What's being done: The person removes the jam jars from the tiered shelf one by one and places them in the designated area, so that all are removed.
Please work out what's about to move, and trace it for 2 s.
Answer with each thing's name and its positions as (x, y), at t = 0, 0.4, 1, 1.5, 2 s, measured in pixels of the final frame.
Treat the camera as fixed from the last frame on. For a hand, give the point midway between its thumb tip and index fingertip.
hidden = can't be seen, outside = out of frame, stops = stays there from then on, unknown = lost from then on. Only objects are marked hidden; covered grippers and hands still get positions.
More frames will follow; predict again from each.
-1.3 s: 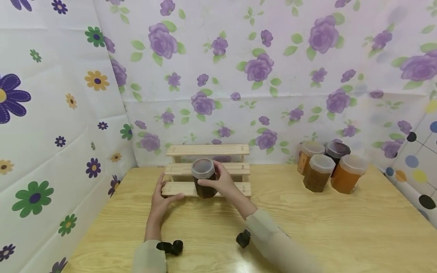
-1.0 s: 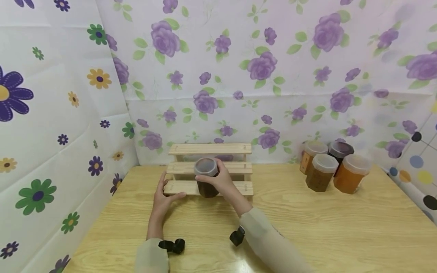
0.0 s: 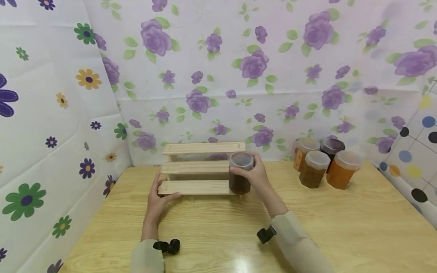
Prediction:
dark jam jar with translucent lid: (240, 174) (278, 172) (319, 184) (337, 185) (336, 184)
right hand: (235, 160) (274, 156) (314, 167) (331, 168) (331, 168)

